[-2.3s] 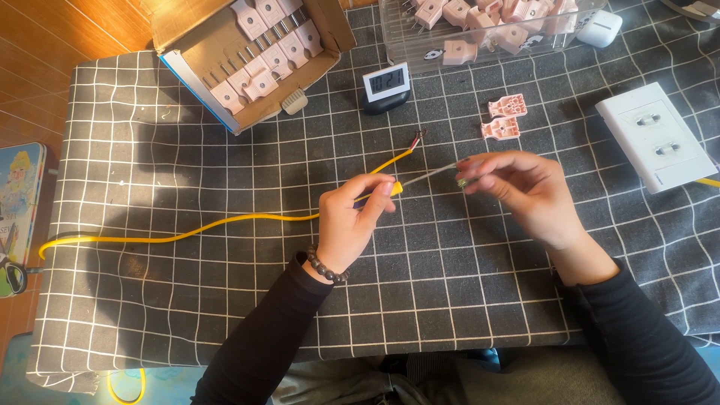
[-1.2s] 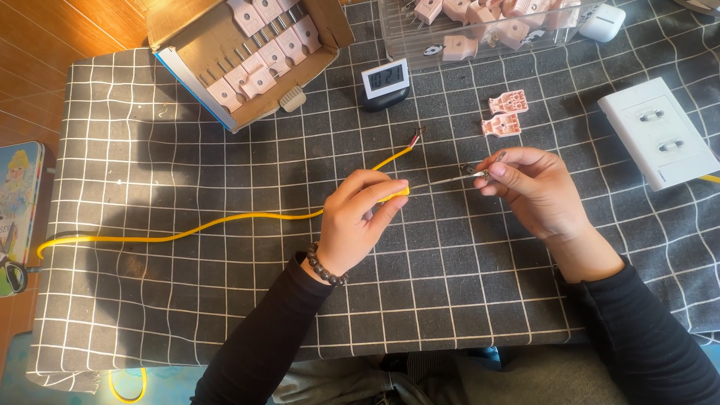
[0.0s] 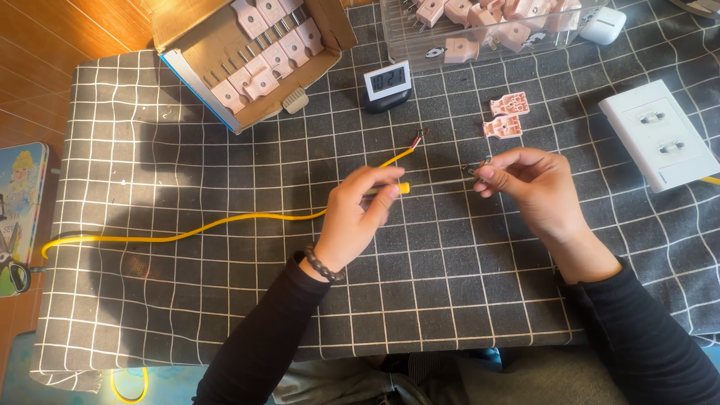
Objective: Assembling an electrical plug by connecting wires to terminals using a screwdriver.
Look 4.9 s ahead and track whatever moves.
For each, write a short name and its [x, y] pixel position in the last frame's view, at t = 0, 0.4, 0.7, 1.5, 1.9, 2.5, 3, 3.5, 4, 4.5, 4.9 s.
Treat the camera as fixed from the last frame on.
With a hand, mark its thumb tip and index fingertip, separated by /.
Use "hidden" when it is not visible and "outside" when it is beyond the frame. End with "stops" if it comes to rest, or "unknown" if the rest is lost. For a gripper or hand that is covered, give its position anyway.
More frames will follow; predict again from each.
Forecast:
yellow cable with stripped end: [231, 218] [231, 218] [231, 218] [231, 218] [231, 218] [231, 218] [230, 233] [234, 236] [239, 235] stops
metal plug prong: [483, 169] [484, 167] [484, 166] [482, 165] [485, 160] [484, 162] [477, 166] [467, 176] [467, 179] [465, 184] [462, 192]
left hand: [393, 185]/[402, 169] [400, 194]/[404, 165] [404, 198]/[406, 171] [393, 188]/[400, 181] [397, 191]/[395, 179] [403, 195]/[388, 177] [394, 195]/[411, 179] [409, 208]/[438, 189] [415, 211]/[446, 204] [422, 216]/[452, 214] [418, 215]/[447, 213]
right hand: [480, 169]/[483, 169] [482, 167]/[485, 166] [481, 167]/[484, 165] [479, 168]/[483, 164] [485, 163]/[487, 159] [483, 164]/[485, 159] [477, 171]/[476, 165] [473, 177]/[470, 176] [469, 179]/[468, 178] [468, 184]/[465, 186] [468, 189]/[462, 192]

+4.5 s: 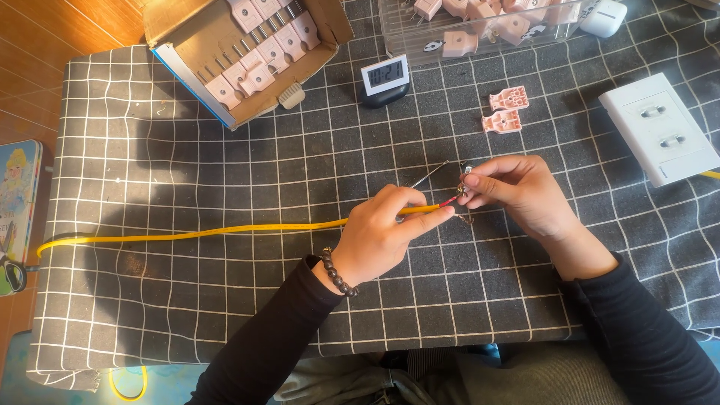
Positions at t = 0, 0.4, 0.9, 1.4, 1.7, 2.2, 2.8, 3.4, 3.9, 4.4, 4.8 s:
yellow-handled screwdriver: [415, 185] [415, 185] [415, 185] [415, 185] [397, 199] [378, 166] [394, 187] [397, 185] [397, 183] [399, 187] [399, 193]
metal plug prong: [464, 180] [461, 188] [462, 193] [465, 192] [463, 190] [470, 168] stops
left hand: [420, 213]/[450, 210] [416, 212]/[445, 209] [415, 217]/[446, 216] [422, 224]/[450, 222] [410, 199]/[421, 180] [362, 167]/[375, 151] [387, 188]/[394, 180] [389, 192]/[402, 191] [392, 192]/[402, 189] [390, 196]/[404, 200] [395, 199]/[404, 183]
right hand: [467, 179]/[464, 181] [466, 185]/[461, 188] [468, 191]/[460, 188] [464, 192]/[458, 193] [461, 188]/[457, 189] [472, 167]/[467, 167] [474, 162]/[472, 161] [470, 166]/[469, 165] stops

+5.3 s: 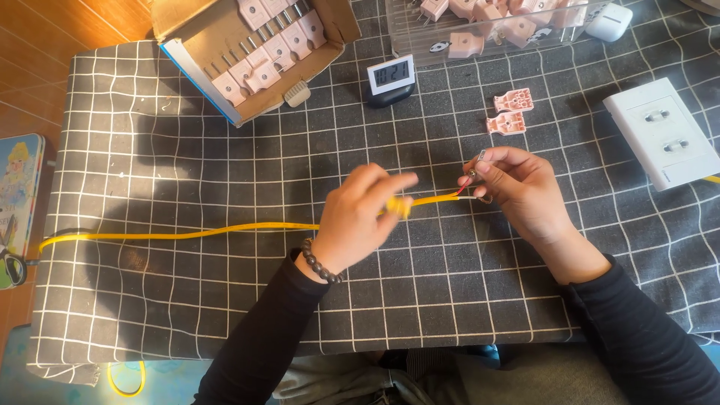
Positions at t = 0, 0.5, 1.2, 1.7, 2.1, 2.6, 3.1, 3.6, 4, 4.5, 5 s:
yellow-handled screwdriver: [401, 207] [400, 227] [402, 231] [395, 232] [399, 234] [398, 228] [401, 228] [403, 229] [380, 170] [385, 183] [390, 186]
metal plug prong: [476, 165] [470, 154] [472, 160] [471, 153] [474, 157] [464, 147] [463, 150] [464, 151] [461, 157] stops
left hand: [404, 199]/[413, 180] [411, 205]/[410, 190] [412, 207]/[411, 193] [410, 198]/[411, 188] [416, 204]/[417, 194] [414, 201]/[412, 190] [415, 203]/[411, 191] [415, 204]/[411, 192] [397, 192]/[373, 146] [377, 183]/[386, 173] [381, 191]/[391, 177]
right hand: [477, 166]/[475, 164] [470, 176]/[473, 162] [474, 175]/[480, 166] [476, 167]/[476, 161] [481, 164]/[484, 159] [480, 168]/[486, 163] [473, 170]/[482, 164] [475, 170]/[477, 166] [469, 172]/[467, 168] [468, 173]/[464, 170] [467, 176]/[462, 171]

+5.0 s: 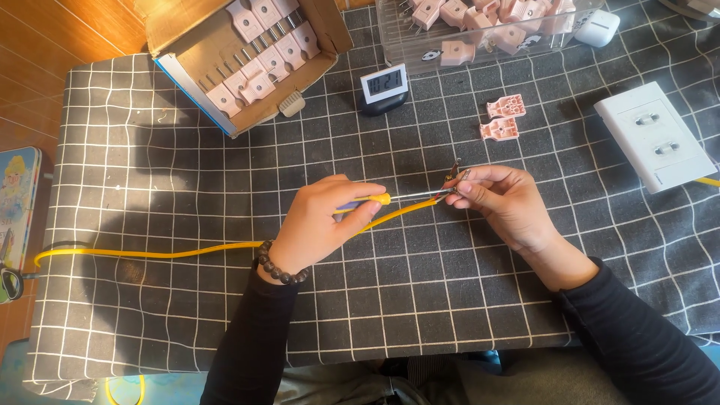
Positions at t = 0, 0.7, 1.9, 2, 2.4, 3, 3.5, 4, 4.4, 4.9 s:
yellow-handled screwdriver: [382, 199] [383, 194] [387, 189] [374, 179] [355, 182] stops
yellow cable with stripped end: [234, 245] [234, 241] [236, 242] [236, 238] [233, 244] [215, 248] [200, 256] [218, 247] [221, 256] [219, 260]
metal plug prong: [454, 170] [455, 171] [460, 166] [458, 165] [443, 169] [428, 161] [428, 166] [424, 142] [436, 177] [435, 168]
metal plug prong: [458, 182] [457, 184] [463, 179] [463, 179] [451, 185] [441, 172] [443, 177] [440, 155] [451, 191] [449, 179]
pink plug shell half: [506, 107] [506, 107] [506, 107] [506, 107] [506, 107] [506, 107] [501, 106] [457, 189] [474, 184] [447, 174]
left hand: [375, 202]/[385, 188] [374, 202]/[388, 208] [375, 194]/[391, 194] [364, 184]/[376, 170] [395, 206]/[397, 195] [395, 204]/[402, 195] [397, 208]/[401, 195] [395, 196]/[404, 188] [402, 217]/[413, 209] [407, 215]/[413, 191]
right hand: [461, 184]/[456, 179] [456, 187]/[454, 181] [462, 183]/[458, 179] [463, 181]/[460, 179] [455, 208]/[449, 186] [499, 154]/[503, 141] [504, 111]/[524, 104] [467, 192]/[474, 176] [481, 175]/[462, 163] [434, 189]/[432, 154]

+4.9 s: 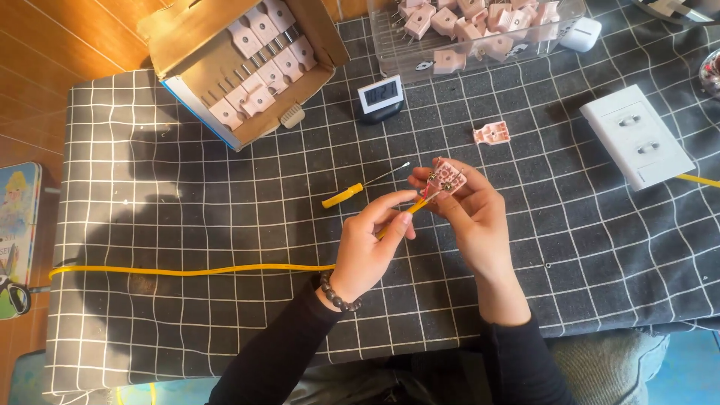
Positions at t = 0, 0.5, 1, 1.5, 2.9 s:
metal plug prong: [434, 173] [434, 177] [438, 177] [432, 179] [440, 187]
pink plug shell half: [446, 179] [441, 183] [441, 186] [437, 191] [445, 196]
pink plug shell half: [492, 133] [492, 133] [492, 133] [492, 133] [451, 133]
left hand: [410, 218]/[415, 195] [410, 220]/[415, 192] [412, 223]/[415, 188] [426, 224]/[410, 180] [445, 140]/[455, 125]
right hand: [434, 194]/[431, 160] [427, 192]/[425, 166] [441, 185]/[426, 168] [437, 182]/[415, 177] [434, 196]/[416, 193]

